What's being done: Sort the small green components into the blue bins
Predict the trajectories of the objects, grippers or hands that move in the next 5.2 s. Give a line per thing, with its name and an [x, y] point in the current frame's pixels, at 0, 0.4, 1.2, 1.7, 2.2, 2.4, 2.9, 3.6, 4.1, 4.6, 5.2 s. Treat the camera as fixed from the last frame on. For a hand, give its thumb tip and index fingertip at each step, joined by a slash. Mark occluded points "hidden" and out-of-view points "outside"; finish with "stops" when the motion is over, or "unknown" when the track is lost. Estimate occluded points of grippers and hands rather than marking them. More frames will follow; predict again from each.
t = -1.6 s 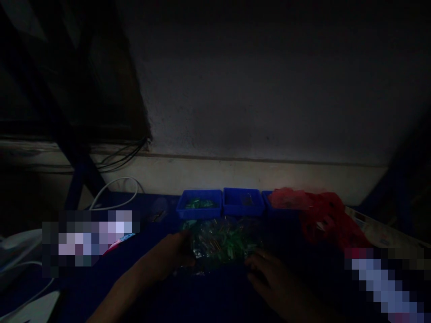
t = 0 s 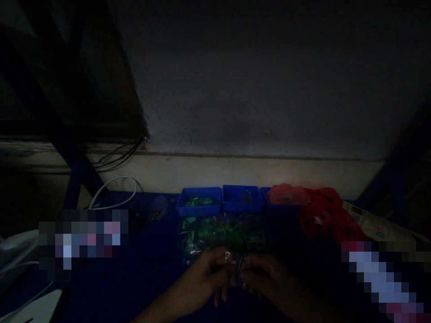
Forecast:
small clear plastic packet: [235, 267] [238, 268] [238, 278] [240, 269] [246, 258] [246, 254] [247, 244] [242, 246] [245, 250] [244, 245] [247, 245]
left hand: [240, 266]/[238, 277] [230, 283]/[234, 287] unknown
right hand: [241, 273]/[242, 284] [242, 274]/[243, 281] [241, 282]/[240, 288] [245, 263]/[243, 267] [251, 250]/[250, 257] [252, 249]/[250, 256] [256, 246]/[254, 248] [257, 246]/[249, 249] [249, 253]/[244, 250] [252, 249]/[247, 251] [254, 244]/[249, 248]

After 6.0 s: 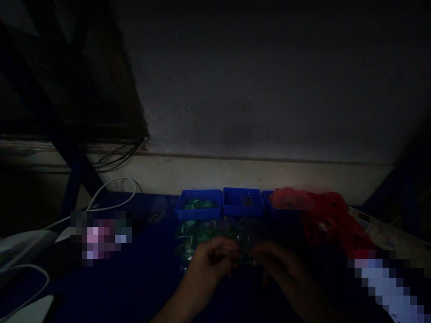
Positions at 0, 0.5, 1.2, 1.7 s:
small clear plastic packet: [246, 257] [247, 256] [229, 231] [231, 214]
left hand: [239, 255]/[240, 254] [236, 258]/[241, 255] [226, 240]/[228, 240] [229, 220]/[232, 217]
right hand: [259, 253]/[249, 257] [261, 255]/[250, 258] [256, 263]/[246, 262] [250, 287]/[237, 289]

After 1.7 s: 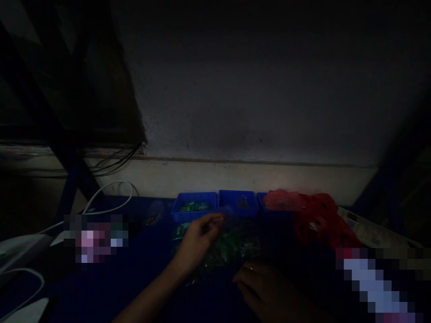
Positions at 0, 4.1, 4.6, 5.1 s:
left hand: [223, 221]/[227, 218] [196, 280]/[205, 262] [198, 271]/[206, 276] [199, 244]/[208, 243]
right hand: [243, 285]/[231, 287] [238, 296]/[228, 298] unknown

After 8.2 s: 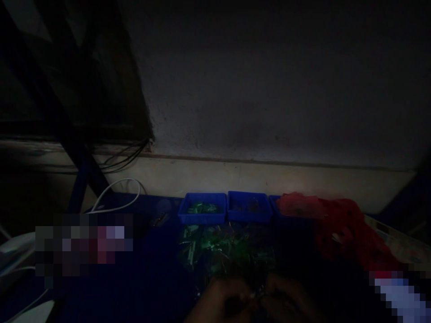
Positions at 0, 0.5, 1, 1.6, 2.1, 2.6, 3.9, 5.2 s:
small clear plastic packet: [257, 293] [260, 291] [253, 284] [252, 279] [253, 277] [249, 278] [254, 278] [250, 273]
left hand: [253, 307]/[252, 315] [256, 312]/[257, 311] [252, 284]/[250, 296] [247, 276]/[254, 281] [252, 279]/[248, 262] [250, 286]/[249, 285] [251, 285]/[246, 263] [238, 279]/[245, 277]

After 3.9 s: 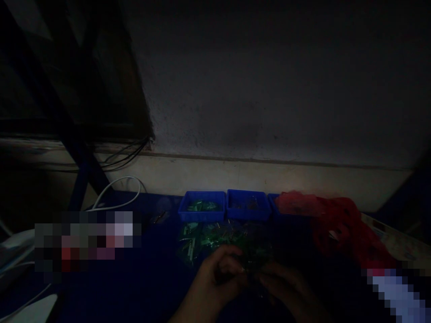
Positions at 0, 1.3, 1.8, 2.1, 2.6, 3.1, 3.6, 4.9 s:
small clear plastic packet: [252, 273] [248, 268] [246, 269] [247, 267] [256, 207] [249, 207] stops
clear packet of green components: hidden hidden hidden hidden [263, 255] [263, 256] [273, 259] [263, 280]
left hand: [250, 280]/[244, 258] [237, 274]/[244, 272] [235, 269]/[242, 271] [237, 268]/[243, 271] [233, 267]/[244, 266] [237, 285]/[249, 293] [238, 281]/[250, 289] [249, 286]/[261, 287]
right hand: [264, 275]/[258, 271] [268, 274]/[256, 267] [265, 276]/[253, 271] [265, 274]/[253, 269] [266, 229]/[255, 215] [263, 257]/[252, 244] [267, 257]/[257, 243] [260, 283]/[252, 268]

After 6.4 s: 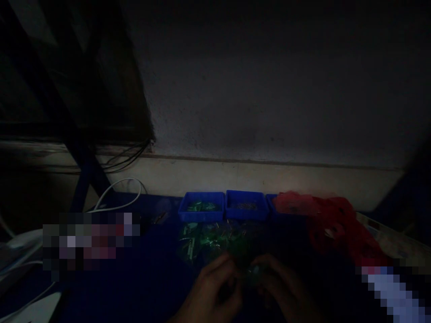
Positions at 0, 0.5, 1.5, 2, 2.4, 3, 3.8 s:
clear packet of green components: [253, 274] [252, 273] [249, 267] [248, 265] [250, 263] [247, 268] [250, 261]
left hand: [238, 284]/[243, 293] [242, 280]/[247, 288] [245, 264]/[240, 272] [239, 267]/[237, 280] [239, 254]/[243, 260] [246, 276]/[244, 273] [241, 263]/[239, 272]
right hand: [257, 268]/[249, 270] [257, 269]/[252, 269] [257, 266]/[254, 271] [258, 263]/[256, 270] [260, 262]/[257, 267] [250, 294]/[245, 273] [256, 262]/[254, 271]

